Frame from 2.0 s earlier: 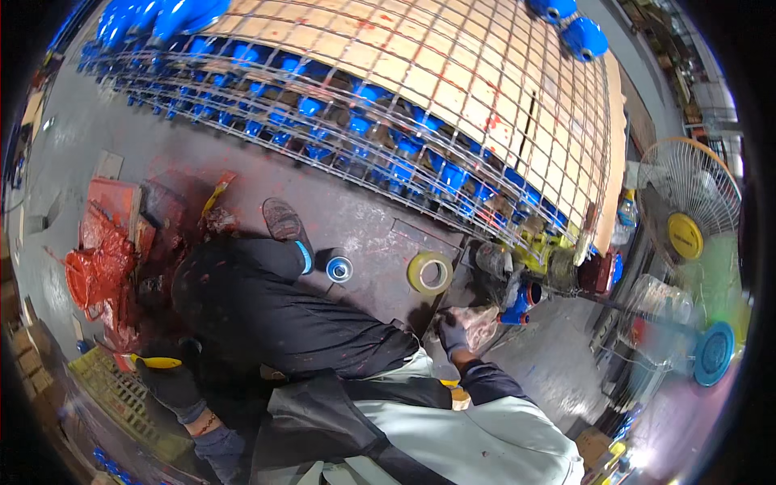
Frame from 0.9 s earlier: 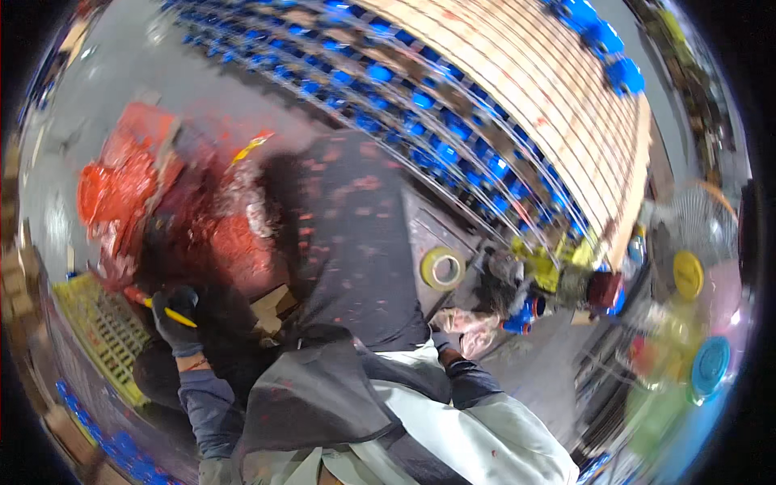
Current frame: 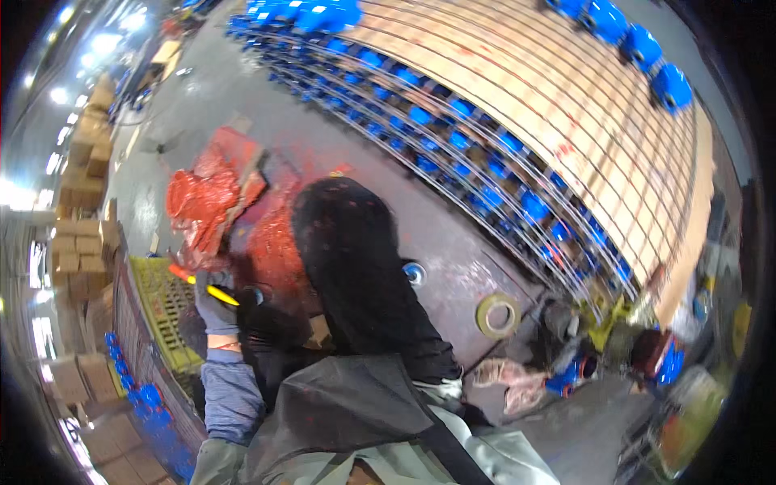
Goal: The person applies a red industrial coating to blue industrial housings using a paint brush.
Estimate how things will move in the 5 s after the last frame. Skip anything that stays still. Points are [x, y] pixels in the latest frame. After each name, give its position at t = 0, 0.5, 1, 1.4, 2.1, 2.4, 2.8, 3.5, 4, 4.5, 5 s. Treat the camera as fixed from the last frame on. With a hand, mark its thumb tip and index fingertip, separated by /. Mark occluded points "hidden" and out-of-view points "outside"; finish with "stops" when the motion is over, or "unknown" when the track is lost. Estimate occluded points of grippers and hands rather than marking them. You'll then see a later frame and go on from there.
yellow-handled paint brush: [198, 283] [222, 285] [200, 290] [218, 325] [229, 342] [238, 347] [249, 355] [263, 359] [264, 359] [256, 359] [253, 354]
large paint-stained scissors: [424, 345] [386, 301] [327, 228] [285, 289] [323, 289] [321, 280] [307, 314] [306, 313] [311, 313] [320, 322] [314, 304]
left hand: [204, 269]/[209, 281] [229, 277]/[235, 288] [202, 292]/[217, 259] [225, 316]/[213, 296] [234, 347]/[245, 332] [238, 357]/[252, 344] [252, 372]/[258, 359] [265, 379]/[271, 372] [270, 382]/[273, 375] [257, 373]/[266, 358] [260, 367]/[256, 356]
right hand: [456, 439]/[461, 429] [468, 346]/[473, 329] [294, 302]/[288, 285] [267, 337]/[266, 296] [264, 321]/[258, 306] [262, 336]/[249, 283] [270, 337]/[221, 309] [273, 332]/[225, 304] [278, 333]/[239, 306] [287, 340]/[261, 315] [273, 327]/[232, 297]

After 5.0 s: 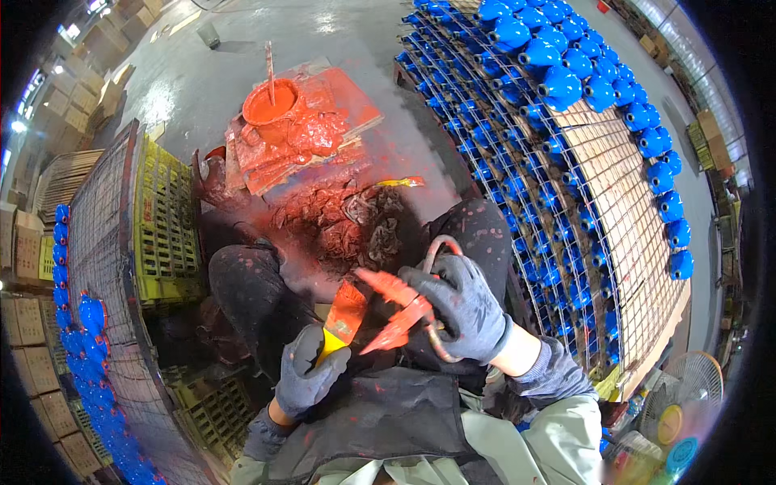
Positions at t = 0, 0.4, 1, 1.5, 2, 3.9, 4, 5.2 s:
yellow-handled paint brush: [335, 337] [337, 343] [339, 343] [344, 339] [348, 355] [350, 351] stops
large paint-stained scissors: [418, 306] [408, 310] [407, 319] [423, 290] [409, 310] [407, 315] stops
left hand: [342, 355]/[338, 340] [342, 356]/[340, 342] [351, 355]/[339, 345] [345, 354]/[349, 339] [339, 360]/[370, 369] [339, 358]/[368, 368] [339, 357]/[368, 368] [344, 359]/[358, 355]
right hand: [425, 323]/[408, 278] [415, 327]/[400, 284] [415, 335]/[402, 298] [428, 318]/[417, 282] [424, 327]/[399, 284] [419, 332]/[402, 295] [419, 332]/[402, 296] [411, 329]/[395, 289]

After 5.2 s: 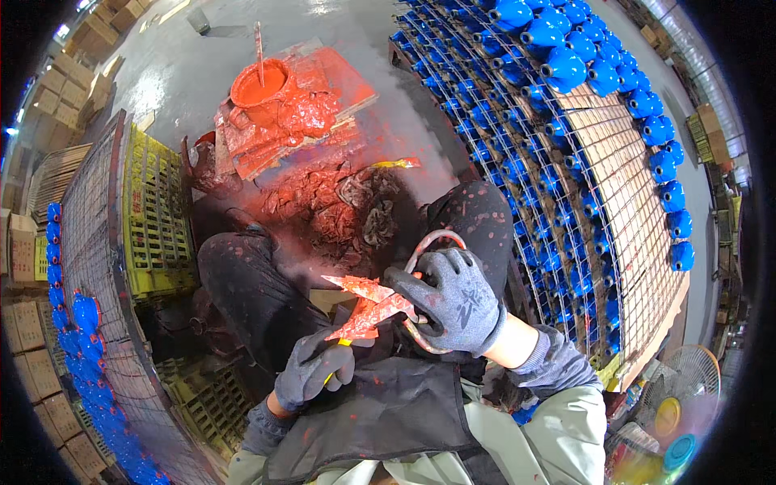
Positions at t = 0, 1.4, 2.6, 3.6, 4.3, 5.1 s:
yellow-handled paint brush: [346, 339] [337, 328] [335, 324] [351, 325] [351, 343] [342, 306]
large paint-stained scissors: [399, 301] [400, 298] [413, 282] [486, 297] [417, 316] [490, 336]
left hand: [338, 351]/[353, 346] [347, 347]/[342, 334] [340, 340]/[337, 328] [339, 332]/[356, 336] [335, 341]/[357, 370] [327, 306]/[358, 314]
right hand: [408, 319]/[391, 277] [407, 319]/[394, 272] [411, 315]/[400, 290] [474, 336]/[459, 306] [419, 345]/[409, 325] [489, 332]/[490, 331]

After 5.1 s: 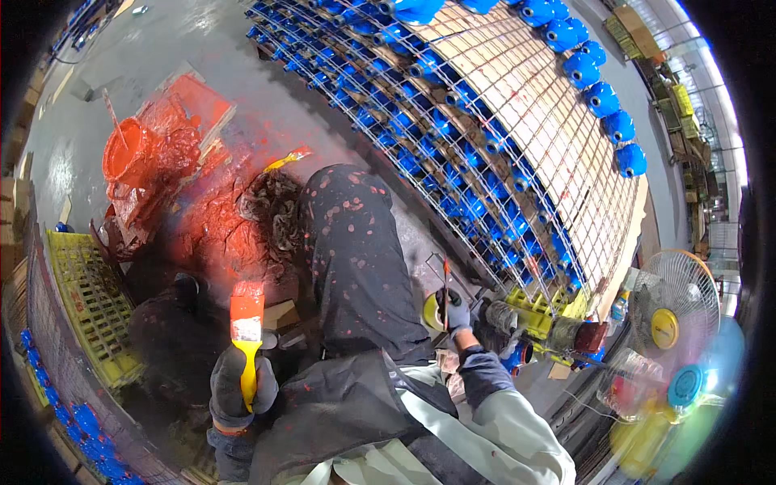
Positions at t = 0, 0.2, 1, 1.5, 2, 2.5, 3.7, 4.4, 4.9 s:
yellow-handled paint brush: [247, 344] [247, 341] [341, 115] outside [141, 140] [147, 130] [123, 116] [75, 181] [80, 183]
blue industrial housing: [416, 8] [416, 8] [416, 8] outside [88, 314] [54, 287] [62, 261] [100, 232] [92, 227]
left hand: [230, 352]/[270, 344] [228, 347]/[266, 343] [246, 319]/[260, 269] [218, 341]/[227, 332] [82, 342]/[79, 238] [50, 305]/[47, 266] [75, 281]/[65, 261] [145, 253]/[72, 237] [124, 247]/[77, 230]
right hand: [444, 294]/[445, 292] [446, 308]/[457, 304] [318, 192]/[302, 145] [396, 16]/outside [174, 273]/[130, 185] [141, 130]/[143, 121] [135, 91]/[127, 96] [57, 183]/[90, 152] [62, 183]/[95, 159]

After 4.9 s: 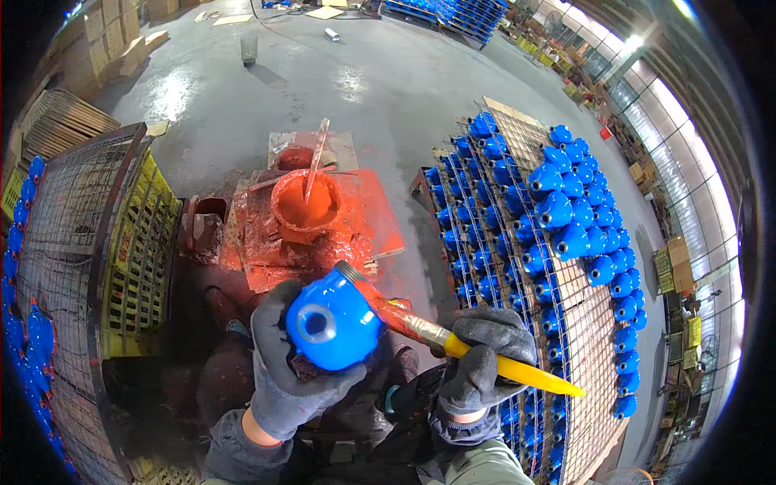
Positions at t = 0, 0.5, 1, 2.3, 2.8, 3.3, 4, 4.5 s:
yellow-handled paint brush: [457, 346] [448, 350] [457, 335] [471, 321] [477, 298] [477, 339] [436, 323] [457, 304]
blue industrial housing: [333, 323] [331, 323] [327, 324] [379, 402] [363, 349] [368, 349] [338, 323] [314, 311]
left hand: [362, 369]/[292, 293] [306, 333]/[332, 283] [248, 296]/[345, 296] [305, 352]/[393, 379] [262, 317]/[358, 322] [288, 320]/[363, 314] [273, 314]/[338, 293] [248, 301]/[324, 283]
right hand: [477, 352]/[465, 328] [461, 363]/[455, 335] [474, 338]/[450, 317] [498, 319]/[462, 300] [479, 298]/[488, 281] [481, 328]/[481, 332] [437, 319]/[438, 310] [475, 302]/[462, 287]

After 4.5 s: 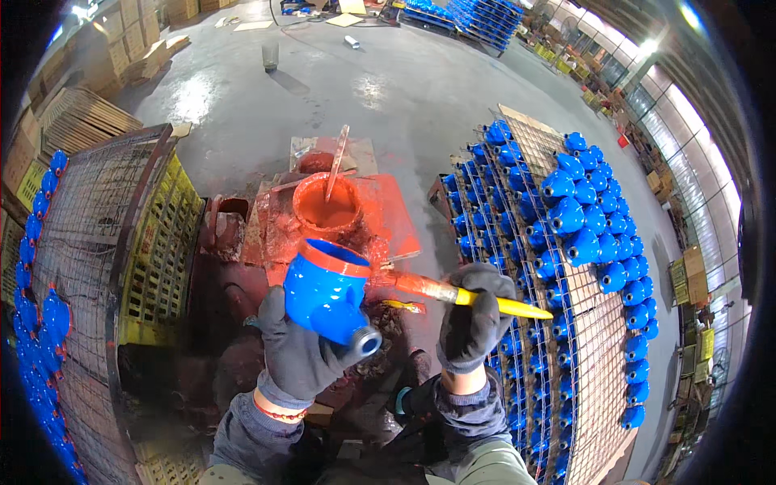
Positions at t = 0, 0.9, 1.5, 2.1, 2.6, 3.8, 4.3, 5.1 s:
yellow-handled paint brush: [463, 297] [464, 279] [431, 278] [447, 278] [394, 265] [403, 232] [412, 283] [395, 261]
blue industrial housing: [327, 295] [325, 290] [364, 312] [361, 323] [350, 311] [251, 287] [335, 311] [336, 332]
left hand: [267, 289]/[339, 275] [261, 282]/[340, 272] [381, 337]/[347, 278] [350, 304]/[366, 291] [341, 308]/[369, 288] [218, 289]/[238, 255] [349, 334]/[330, 283] [292, 295]/[342, 290]
right hand: [480, 295]/[468, 282] [484, 272]/[466, 264] [435, 264]/[430, 261] [456, 267]/[449, 264] [406, 256]/[381, 260] [421, 225]/[406, 222] [415, 272]/[412, 264] [426, 250]/[394, 247]

